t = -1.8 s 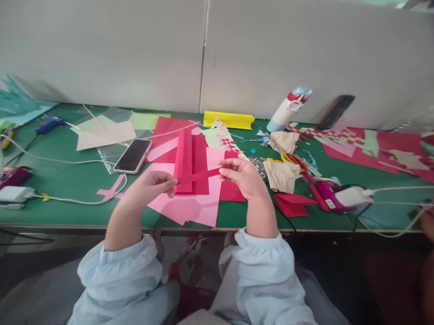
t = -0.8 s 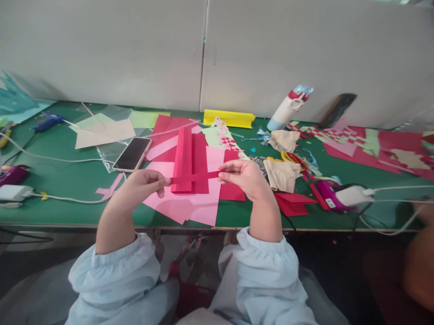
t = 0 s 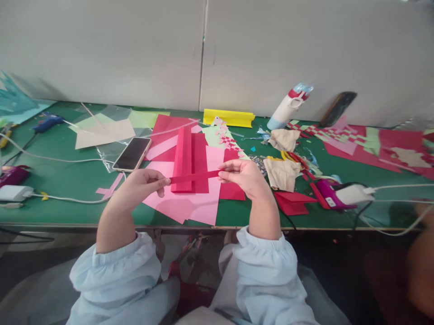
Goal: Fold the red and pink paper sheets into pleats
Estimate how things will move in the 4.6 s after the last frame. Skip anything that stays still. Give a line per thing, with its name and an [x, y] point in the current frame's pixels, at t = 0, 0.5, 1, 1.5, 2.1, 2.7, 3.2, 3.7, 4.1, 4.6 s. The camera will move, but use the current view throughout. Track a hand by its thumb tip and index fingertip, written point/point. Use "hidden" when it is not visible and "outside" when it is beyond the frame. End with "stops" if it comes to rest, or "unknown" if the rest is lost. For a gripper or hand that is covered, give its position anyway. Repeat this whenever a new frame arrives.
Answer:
narrow red paper strip: [195, 176] [195, 176] [199, 177] [201, 180] [222, 173] [233, 179] stops
creased red paper sheet: [189, 161] [189, 161] [189, 161] [189, 161] [189, 161] [196, 164] [198, 157] [192, 152] [191, 154] [187, 146]
left hand: [172, 179]/[164, 191] [173, 179]/[163, 192] [177, 179]/[168, 190] [182, 181]/[174, 191] [176, 174]/[172, 175] [183, 181]/[177, 173] [189, 179]/[185, 167] [186, 176]/[182, 169] [194, 180]/[183, 166] [196, 181]/[187, 168]
right hand: [216, 175]/[219, 170] [217, 174]/[220, 170] [218, 177]/[221, 173] [217, 181]/[219, 182] [236, 175]/[234, 176] [241, 169]/[239, 172] [208, 170]/[207, 178] [197, 182]/[199, 183] stops

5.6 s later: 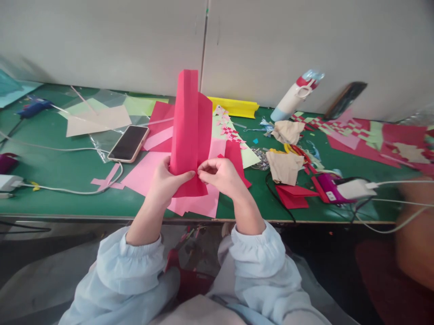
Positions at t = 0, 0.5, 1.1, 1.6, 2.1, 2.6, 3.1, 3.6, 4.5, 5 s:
creased red paper sheet: [191, 140] [192, 140] [195, 143] [195, 142] [196, 140] [198, 146] [192, 133] [207, 149] [189, 220] [195, 219]
left hand: [198, 170]/[185, 159] [198, 169]/[186, 158] [199, 172]/[189, 160] [200, 171]/[189, 159] [200, 173]/[190, 158] [200, 173]/[191, 159] [194, 167]/[184, 155] [203, 181]/[199, 162] [165, 158]/[166, 146] [180, 170]/[177, 172]
right hand: [199, 174]/[198, 175] [199, 173]/[198, 174] [200, 177]/[203, 178] [201, 175]/[199, 176] [200, 173]/[201, 176] [204, 174]/[207, 175] [213, 195]/[215, 200] [213, 154]/[213, 159] [180, 210]/[195, 206] [183, 167]/[185, 167]

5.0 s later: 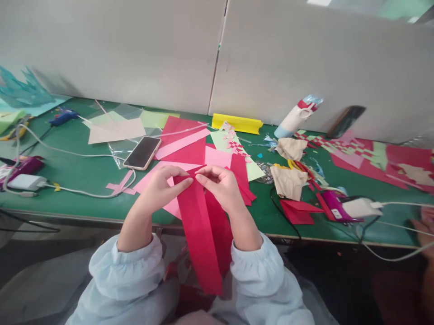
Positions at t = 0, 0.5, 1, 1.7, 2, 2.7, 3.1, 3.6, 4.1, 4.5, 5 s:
creased red paper sheet: [204, 227] [206, 232] [209, 241] [211, 243] [211, 242] [212, 243] [214, 246] [214, 246] [209, 239] [211, 212] [212, 219]
left hand: [192, 179]/[188, 181] [195, 177]/[193, 184] [196, 175]/[192, 184] [195, 173]/[192, 183] [197, 181]/[191, 185] [196, 180]/[190, 184] [195, 188]/[187, 191] [195, 187]/[184, 192] [191, 177]/[186, 173] [197, 172]/[192, 183] [202, 175]/[200, 173]
right hand: [195, 177]/[196, 176] [197, 179]/[197, 177] [198, 179]/[199, 177] [198, 181]/[201, 176] [198, 183]/[200, 179] [197, 185]/[200, 181] [196, 188]/[198, 185] [196, 190]/[200, 186] [196, 186]/[200, 185] [199, 176]/[202, 174] [199, 175]/[202, 174]

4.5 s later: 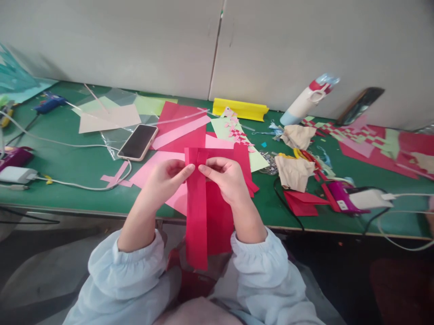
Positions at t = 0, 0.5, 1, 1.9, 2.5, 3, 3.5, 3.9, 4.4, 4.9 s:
creased red paper sheet: [211, 206] [212, 214] [211, 205] [214, 219] [213, 208] [214, 208] [215, 214] [214, 213] [212, 206] [213, 197]
left hand: [195, 164]/[190, 175] [200, 166]/[198, 164] [200, 168]/[198, 179] [197, 166]/[192, 171] [194, 164]/[190, 172] [195, 164]/[191, 171] [197, 165]/[192, 172] [198, 165]/[193, 172] [195, 163]/[192, 169] [198, 167]/[193, 172]

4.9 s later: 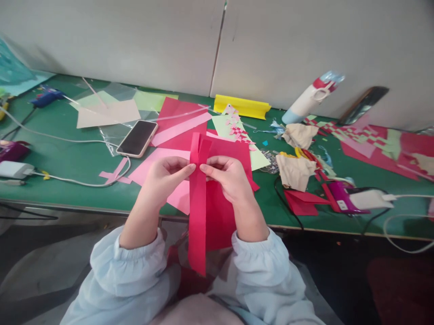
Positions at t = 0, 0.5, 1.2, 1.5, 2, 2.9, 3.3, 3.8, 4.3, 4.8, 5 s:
creased red paper sheet: [214, 195] [211, 198] [214, 190] [213, 190] [211, 193] [212, 191] [213, 187] [211, 185] [212, 183] stops

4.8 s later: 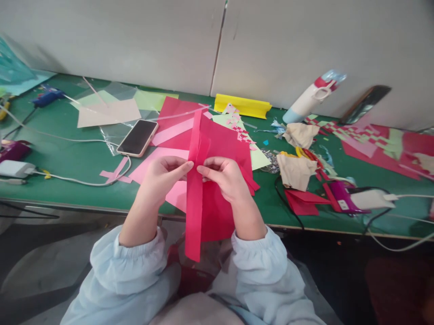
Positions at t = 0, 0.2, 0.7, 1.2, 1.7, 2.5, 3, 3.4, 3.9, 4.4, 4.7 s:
creased red paper sheet: [214, 180] [211, 180] [210, 181] [210, 178] [211, 177] [209, 169] [209, 165] [208, 158] [205, 153] [204, 148] [201, 147]

